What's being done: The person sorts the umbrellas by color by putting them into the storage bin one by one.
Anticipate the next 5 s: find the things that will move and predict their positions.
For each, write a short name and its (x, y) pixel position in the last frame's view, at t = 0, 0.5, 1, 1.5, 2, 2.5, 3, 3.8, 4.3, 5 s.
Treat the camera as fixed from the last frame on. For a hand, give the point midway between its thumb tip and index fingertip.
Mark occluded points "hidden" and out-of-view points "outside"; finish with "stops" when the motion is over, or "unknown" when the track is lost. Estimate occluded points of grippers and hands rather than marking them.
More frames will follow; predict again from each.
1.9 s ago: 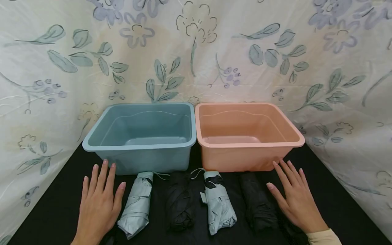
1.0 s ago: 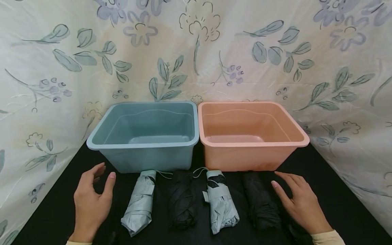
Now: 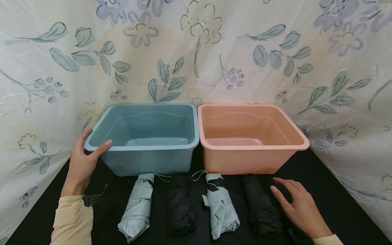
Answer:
black folded umbrella: (262, 206) (262, 206) (262, 206) (262, 206) (260, 206) (258, 205) (258, 206) (261, 203) (264, 203) (270, 200)
right hand: (274, 184) (270, 184) (261, 191) (257, 196) (255, 198) (255, 198) (253, 199) (256, 196) (262, 194) (270, 193)

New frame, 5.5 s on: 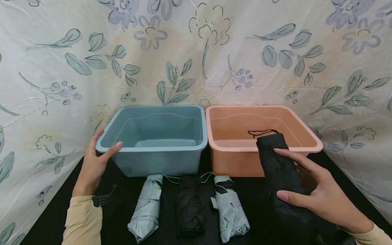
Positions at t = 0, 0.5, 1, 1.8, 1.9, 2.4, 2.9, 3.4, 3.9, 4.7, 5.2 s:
black folded umbrella: (284, 182) (271, 147) (258, 125) (233, 119) (231, 121) (229, 128) (223, 132) (221, 134) (221, 134) (220, 137) (218, 140)
right hand: (280, 171) (268, 139) (254, 117) (227, 111) (226, 113) (222, 120) (216, 125) (214, 128) (214, 131) (214, 134) (213, 135)

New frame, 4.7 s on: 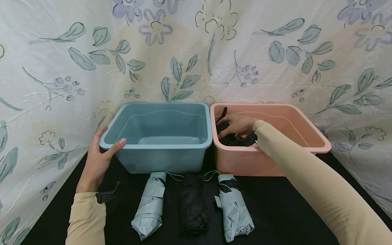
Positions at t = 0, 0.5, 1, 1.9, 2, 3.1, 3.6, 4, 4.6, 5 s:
right hand: (218, 131) (218, 133) (218, 127) (240, 121) (242, 123) (249, 179) (240, 188) (231, 195) (225, 201) (223, 201)

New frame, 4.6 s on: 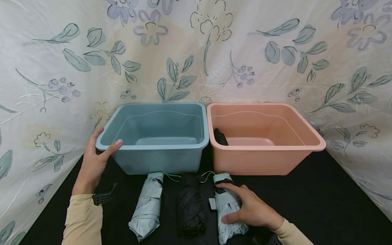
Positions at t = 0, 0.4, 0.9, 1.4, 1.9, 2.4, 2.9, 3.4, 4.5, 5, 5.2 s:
light blue folded umbrella: (228, 208) (228, 209) (228, 207) (233, 203) (241, 202) (249, 200) (264, 184) (271, 145) (247, 120) (241, 123) (238, 120)
right hand: (220, 202) (219, 202) (219, 200) (225, 194) (233, 191) (243, 187) (258, 169) (266, 135) (240, 113) (233, 116) (230, 113)

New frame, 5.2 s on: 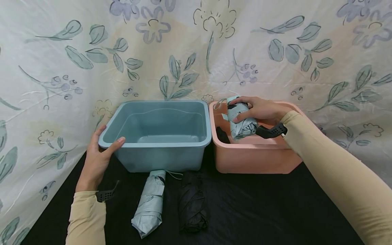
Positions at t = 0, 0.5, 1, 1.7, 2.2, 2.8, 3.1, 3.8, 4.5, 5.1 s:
light blue folded umbrella: (241, 119) (219, 109) (187, 112) (150, 125) (136, 130) (133, 132) (132, 134) (132, 137) (136, 137) (136, 137)
right hand: (233, 112) (210, 101) (179, 104) (146, 114) (132, 117) (129, 122) (127, 125) (124, 129) (125, 126) (120, 116)

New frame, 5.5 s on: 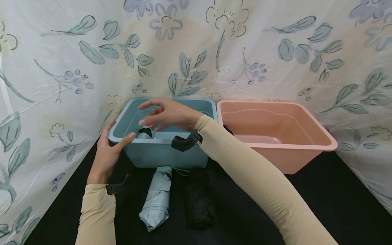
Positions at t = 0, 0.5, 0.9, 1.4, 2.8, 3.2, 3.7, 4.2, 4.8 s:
black folded umbrella: (199, 199) (199, 199) (199, 199) (199, 199) (199, 198) (198, 199) (197, 198) (201, 194) (208, 186)
right hand: (141, 115) (170, 134) (197, 163) (204, 178) (190, 189) (190, 192) (190, 194) (192, 187) (200, 178)

